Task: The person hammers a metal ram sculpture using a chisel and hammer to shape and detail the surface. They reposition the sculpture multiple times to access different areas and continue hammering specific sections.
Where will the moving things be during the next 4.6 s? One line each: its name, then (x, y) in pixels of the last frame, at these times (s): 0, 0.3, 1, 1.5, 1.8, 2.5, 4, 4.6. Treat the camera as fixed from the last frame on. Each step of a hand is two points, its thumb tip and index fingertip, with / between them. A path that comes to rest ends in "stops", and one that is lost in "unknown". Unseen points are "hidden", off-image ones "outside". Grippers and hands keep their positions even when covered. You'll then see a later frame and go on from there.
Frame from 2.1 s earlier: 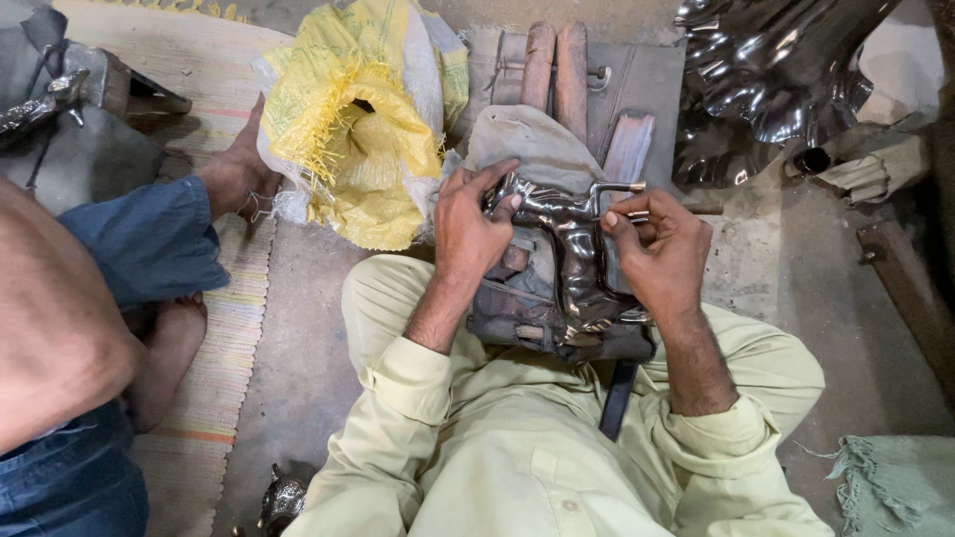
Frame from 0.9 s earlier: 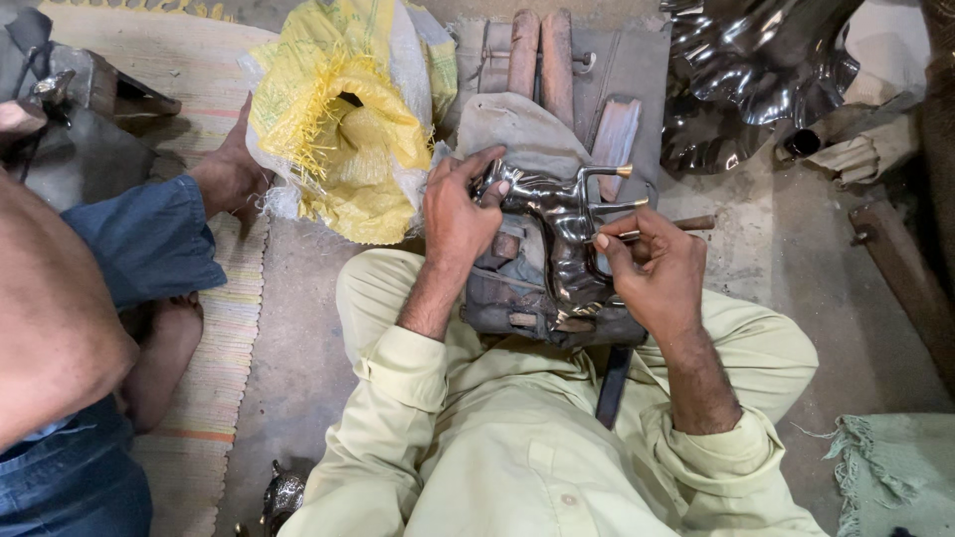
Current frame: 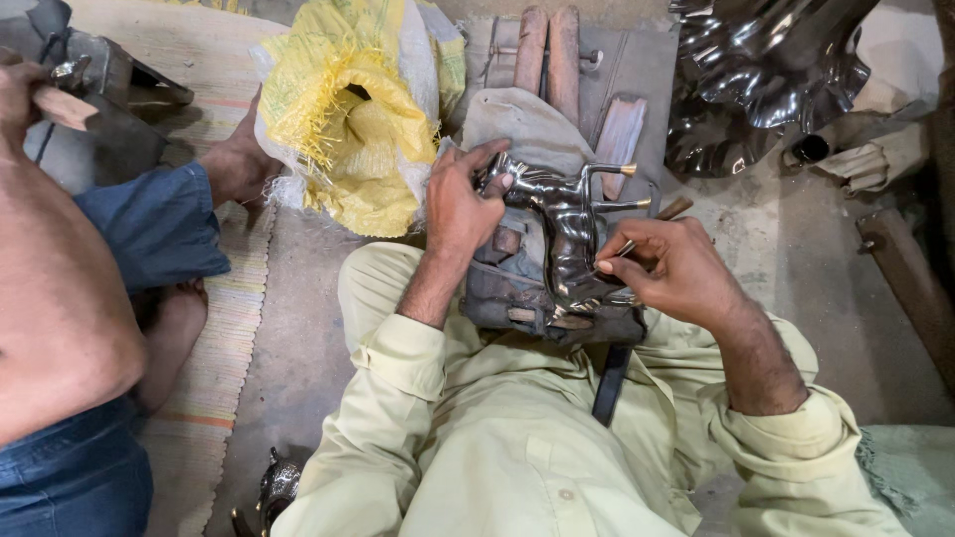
dark shiny metal ram sculpture: (569, 231) (568, 230) (566, 231) (570, 236) (679, 216) (639, 232) (623, 214) (617, 207)
thin metal chisel: (648, 230) (647, 233) (736, 246) (618, 312) (752, 251) (702, 227) (640, 219) (645, 212)
left hand: (506, 181)/(505, 139) (508, 181)/(506, 138) (502, 180)/(493, 145) (567, 144)/(591, 102) (699, 199)/(726, 158) (584, 278)/(590, 204) (577, 271)/(580, 199) (575, 272)/(577, 198)
right hand: (604, 266)/(604, 260) (614, 272)/(608, 264) (693, 234)/(687, 251) (592, 308)/(586, 311) (668, 252)/(725, 210) (661, 199)/(685, 182) (585, 226)/(588, 212) (591, 216)/(595, 205)

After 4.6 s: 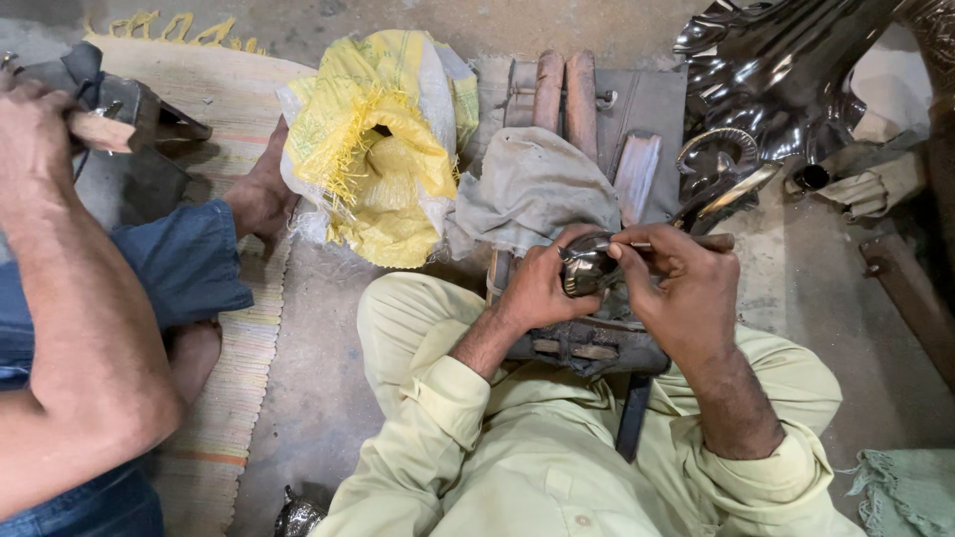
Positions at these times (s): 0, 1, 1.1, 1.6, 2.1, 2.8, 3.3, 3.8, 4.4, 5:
dark shiny metal ram sculpture: (639, 239) (644, 227) (633, 219) (630, 208) stops
thin metal chisel: (671, 245) (675, 254) (659, 252) (658, 227) (656, 234) (656, 250) (652, 265) (662, 229) (663, 226) (659, 236)
left hand: (598, 302)/(598, 230) (596, 282)/(592, 221) (597, 269)/(587, 215) (597, 261)/(586, 217) (598, 262)/(594, 218) (591, 270)/(585, 214) stops
right hand: (618, 249)/(622, 238) (622, 253)/(624, 239) (616, 254)/(617, 242) (612, 224)/(615, 213) (616, 234)/(615, 226) (614, 249)/(613, 243) (613, 259)/(611, 256) (618, 227)/(621, 216) (618, 226)/(618, 214) (617, 239)/(617, 230)

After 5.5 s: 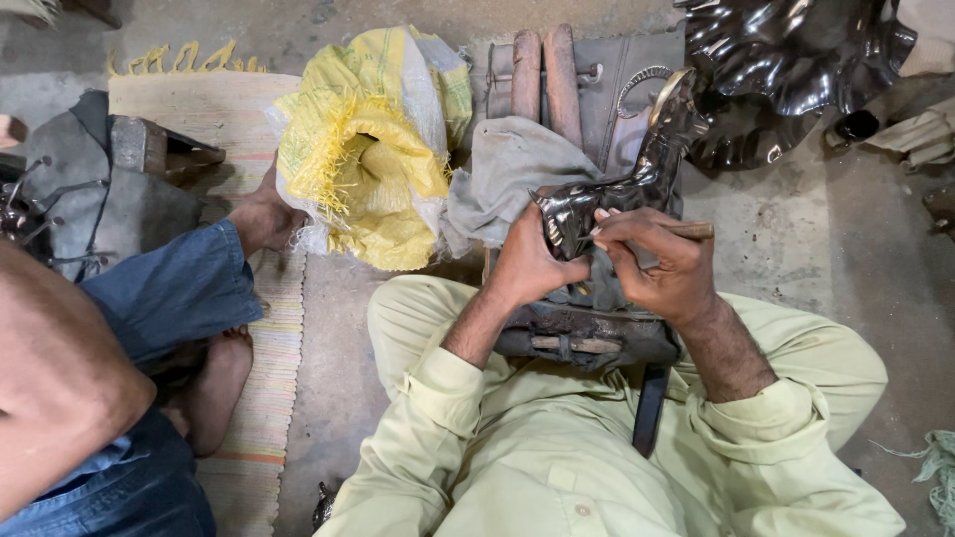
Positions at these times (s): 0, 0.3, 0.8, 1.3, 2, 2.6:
dark shiny metal ram sculpture: (621, 195) (619, 196) (632, 241) (693, 310) (547, 301) (562, 308)
thin metal chisel: (651, 233) (648, 234) (653, 286) (683, 362) (599, 230) (693, 327)
left hand: (586, 264)/(570, 203) (586, 262)/(572, 200) (590, 299)/(579, 224) (611, 390)/(608, 338) (507, 331)/(517, 302) (509, 334)/(516, 310)
right hand: (607, 236)/(603, 231) (610, 244)/(605, 237) (650, 277)/(622, 272) (657, 351)/(646, 301) (560, 275)/(551, 232) (647, 315)/(656, 302)

